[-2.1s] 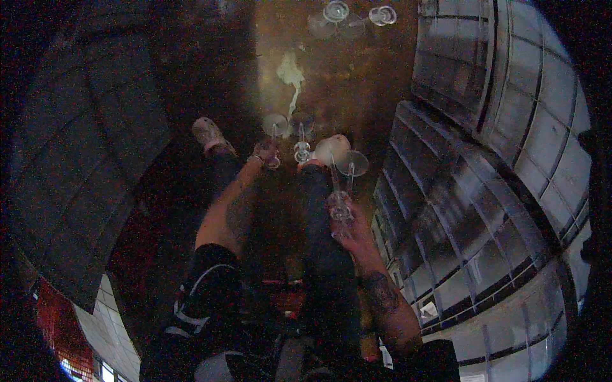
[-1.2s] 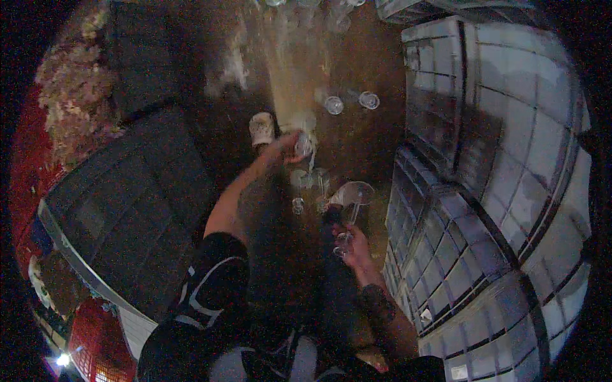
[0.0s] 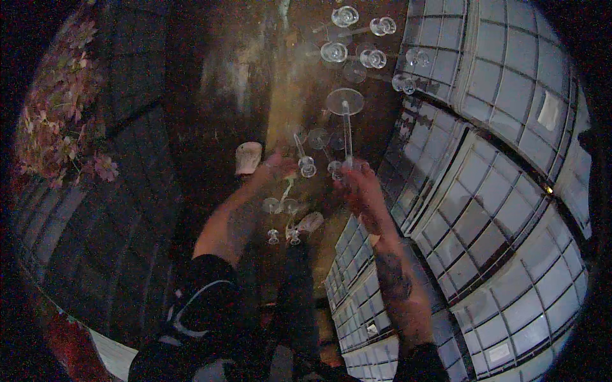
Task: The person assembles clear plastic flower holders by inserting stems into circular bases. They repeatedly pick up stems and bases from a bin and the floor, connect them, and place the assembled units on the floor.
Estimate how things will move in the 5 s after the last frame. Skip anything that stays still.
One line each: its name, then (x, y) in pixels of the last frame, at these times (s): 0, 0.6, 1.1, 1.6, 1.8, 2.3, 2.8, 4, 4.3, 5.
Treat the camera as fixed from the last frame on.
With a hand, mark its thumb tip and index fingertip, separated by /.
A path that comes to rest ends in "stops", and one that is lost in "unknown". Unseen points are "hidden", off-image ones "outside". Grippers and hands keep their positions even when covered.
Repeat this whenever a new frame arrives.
short clear plastic holder: (347, 138) (298, 127) (352, 126) (365, 142) (365, 142) (365, 142) (365, 142) hidden hidden hidden
tall clear plastic holder: hidden hidden hidden hidden hidden hidden hidden (75, 260) (88, 237) (93, 256)
left hand: (285, 141)/(297, 150) (238, 152)/(244, 160) (229, 153)/(229, 160) (249, 153)/(246, 156) (243, 175)/(238, 169) (231, 305)/(220, 296) (99, 215)/(97, 206) (82, 279)/(73, 270) (102, 243)/(90, 234) (71, 211)/(69, 206)
right hand: (348, 163)/(345, 160) (313, 135)/(308, 138) (368, 137)/(367, 137) (384, 151)/(392, 147) (373, 171)/(377, 166) (317, 256)/(315, 253) (339, 225)/(336, 213) (71, 277)/(92, 249) (95, 279)/(104, 246) (119, 315)/(109, 273)

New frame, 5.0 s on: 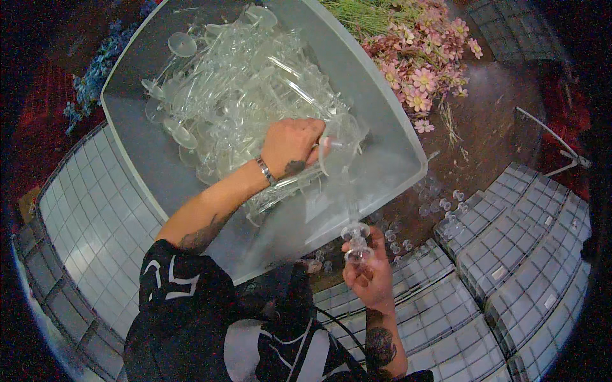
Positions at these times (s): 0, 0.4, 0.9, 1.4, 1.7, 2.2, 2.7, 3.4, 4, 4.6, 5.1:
tall clear plastic holder: (353, 205) (340, 203) (360, 191) (329, 213) (378, 232) (443, 283) (418, 271) (413, 281) (402, 279) (402, 268) (375, 250)
tall clear plastic holder: (320, 153) (355, 271) (295, 206) (299, 221) (351, 211) (453, 273) (405, 272) (393, 294) (386, 299) (413, 290) (427, 264)
short clear plastic holder: hidden hidden hidden hidden hidden (288, 185) (248, 217) (332, 284) (391, 285) (392, 276) (368, 267)
flared clear plastic holder: hidden hidden hidden hidden hidden hidden (266, 195) (348, 260) (387, 290) (390, 282) (365, 264)
clear stem without base: hidden hidden hidden hidden hidden hidden (225, 237) (324, 295) (388, 287) (392, 275) (365, 263)
left hand: (321, 142)/(315, 134) (369, 266)/(373, 251) (327, 115)/(336, 134) (273, 147)/(292, 153) (283, 194)/(271, 180) (274, 199)/(270, 204) (245, 221)/(257, 224) (343, 304)/(341, 300) (382, 305)/(383, 301) (392, 281)/(392, 281) (366, 265)/(365, 267)
right hand: (365, 259)/(366, 227) (344, 267)/(350, 244) (337, 254)/(337, 235) (314, 303)/(323, 258) (355, 332)/(368, 285) (422, 352)/(438, 305) (390, 351)/(405, 303) (377, 348)/(388, 307) (366, 322)/(367, 300) (396, 313)/(396, 293) (417, 268)/(417, 259)

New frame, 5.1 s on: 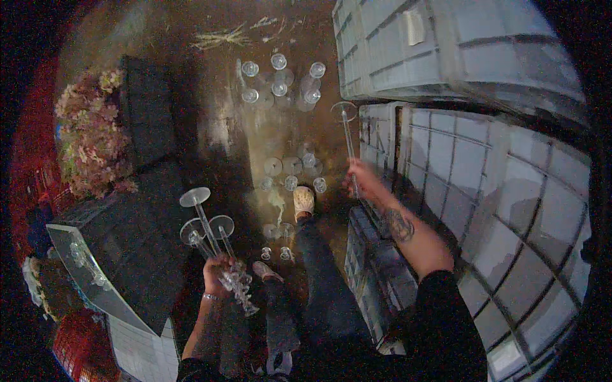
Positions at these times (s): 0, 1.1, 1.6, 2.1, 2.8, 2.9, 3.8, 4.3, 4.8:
tall clear plastic holder: (212, 239) (236, 257) (234, 249) (217, 258) (235, 283) (236, 285) (258, 259) (265, 262) (243, 290)
tall clear plastic holder: (351, 153) (336, 78) (357, 73) stops
short clear plastic holder: (229, 256) (245, 268) (245, 259) (231, 269) (245, 263) (244, 255) (284, 146) (294, 161) (294, 161)
flared clear plastic holder: (212, 260) (230, 269) (229, 264) (221, 274) (237, 295) (238, 296) (259, 270) (269, 275) (251, 299)
clear stem without base: (210, 260) (228, 273) (228, 267) (218, 277) (233, 297) (234, 298) (254, 272) (262, 279) (247, 304)
left hand: (215, 260)/(222, 260) (234, 276)/(239, 278) (232, 270)/(239, 272) (218, 273)/(224, 275) (242, 289)/(248, 287) (243, 292)/(248, 291) (265, 272)/(270, 270) (277, 284)/(284, 286) (263, 295)/(271, 292)
right hand: (348, 169)/(345, 156) (356, 64)/(348, 68) (361, 105)/(341, 111) (257, 272)/(258, 264) (271, 268)/(272, 259) (275, 262)/(275, 253) (293, 137)/(293, 138) (342, 176)/(334, 173) (256, 304)/(253, 294)

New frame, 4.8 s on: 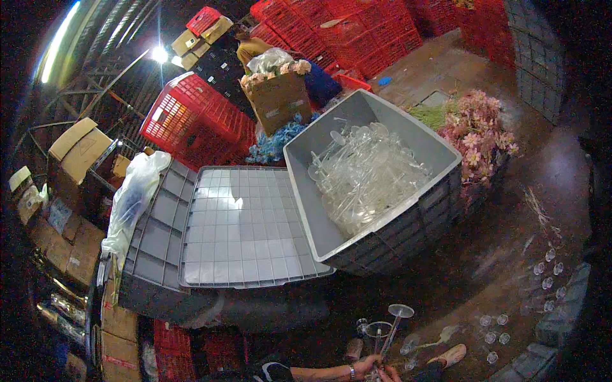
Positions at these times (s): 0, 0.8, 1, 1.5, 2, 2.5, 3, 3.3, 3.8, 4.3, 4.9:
tall clear plastic holder: (389, 339) (403, 339) (401, 335) (447, 333) (476, 321) (515, 345) (512, 335) (484, 310) (449, 293) (430, 374) (455, 377)
flared clear plastic holder: (377, 350) (388, 348) (383, 349) (432, 326) (469, 325) (509, 351) (507, 335) (478, 307) (440, 286) (418, 330) (425, 349)
clear stem without base: (367, 348) (379, 345) (376, 344) (430, 308) (449, 299) (500, 288) (493, 312) (467, 299) (429, 288) (419, 365) (452, 361)
left hand: (392, 357)/(396, 362) (394, 358)/(401, 362) (394, 356)/(401, 358) (433, 336)/(446, 326) (455, 323)/(463, 315) (494, 296)/(490, 304) (479, 325)/(477, 325) (442, 309)/(440, 311) (419, 309)/(423, 300) (417, 329)/(417, 329) (415, 359)/(415, 354)
right hand: (389, 356)/(387, 349) (390, 371)/(395, 359) (393, 365)/(395, 356) (421, 354)/(429, 341) (450, 348)/(458, 333) (494, 364)/(497, 356) (492, 344)/(493, 334) (457, 316)/(459, 313) (428, 303)/(426, 300) (410, 377)/(410, 376) (439, 373)/(439, 373)

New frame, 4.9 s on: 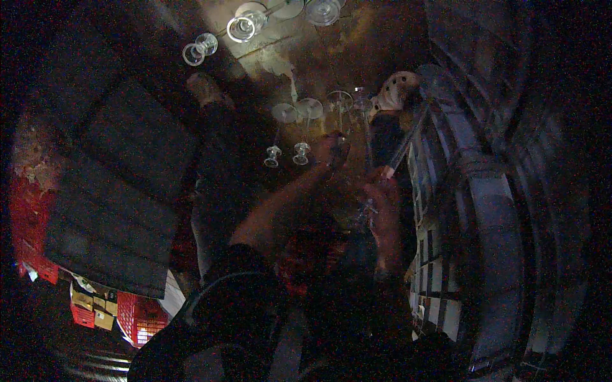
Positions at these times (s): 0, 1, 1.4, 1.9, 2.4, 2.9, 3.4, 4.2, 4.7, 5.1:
short clear plastic holder: hidden outside outside (194, 0) (238, 121) (311, 108) (325, 93) (270, 138) (280, 128) (280, 129)
tall clear plastic holder: (404, 148) (376, 137) (377, 140) (379, 132) (386, 124) (392, 127) (390, 130) (388, 130) (395, 131) (395, 132)
short clear plastic holder: hidden hidden (239, 3) (185, 2) (213, 127) (291, 111) (302, 97) (253, 143) (264, 137) (266, 135)
flared clear plastic holder: (339, 122) (356, 124) stops
clear stem without base: (367, 138) (347, 140) (348, 139) (353, 132) (357, 123) (364, 126) (363, 126) (363, 130) (368, 130) (368, 133)
left hand: (347, 144)/(342, 137) outside outside (181, 11)/(191, 12) (218, 156)/(214, 137) (310, 137)/(299, 126) (325, 124)/(313, 111) (274, 162)/(266, 152) (288, 155)/(277, 147) (283, 152)/(278, 146)
right hand: (365, 185)/(370, 176) (350, 169)/(354, 155) (349, 169)/(351, 160) (355, 157)/(356, 147) (363, 150)/(363, 140) (368, 154)/(369, 140) (367, 153)/(370, 139) (372, 151)/(373, 138) (375, 155)/(376, 142) (373, 156)/(375, 143)

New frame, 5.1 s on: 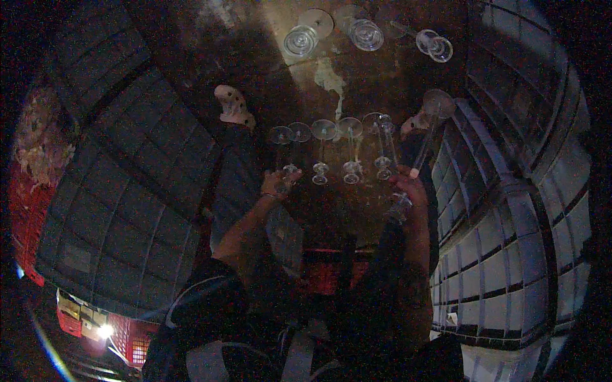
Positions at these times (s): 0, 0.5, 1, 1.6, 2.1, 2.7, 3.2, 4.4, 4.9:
tall clear plastic holder: (421, 156) (422, 156) (420, 154) (417, 156) (370, 151) (209, 119) outside hidden hidden
short clear plastic holder: (280, 159) (276, 158) (271, 160) (267, 158) (270, 160) hidden hidden hidden hidden
clear stem without base: (394, 157) (395, 157) (393, 154) (391, 161) (354, 165) (355, 174) (393, 186) (403, 198) (418, 181)
left hand: (298, 176)/(292, 170) (285, 176)/(286, 157) (287, 176)/(283, 159) (281, 174)/(271, 163) (329, 167)/(320, 155) (234, 125)/(239, 135) outside unknown
right hand: (401, 180)/(400, 166) (401, 180)/(400, 166) (399, 179)/(398, 166) (397, 180)/(397, 165) (351, 182)/(357, 169) (337, 181)/(336, 180) (387, 194)/(383, 188) (401, 212)/(399, 205) (423, 220)/(423, 207)

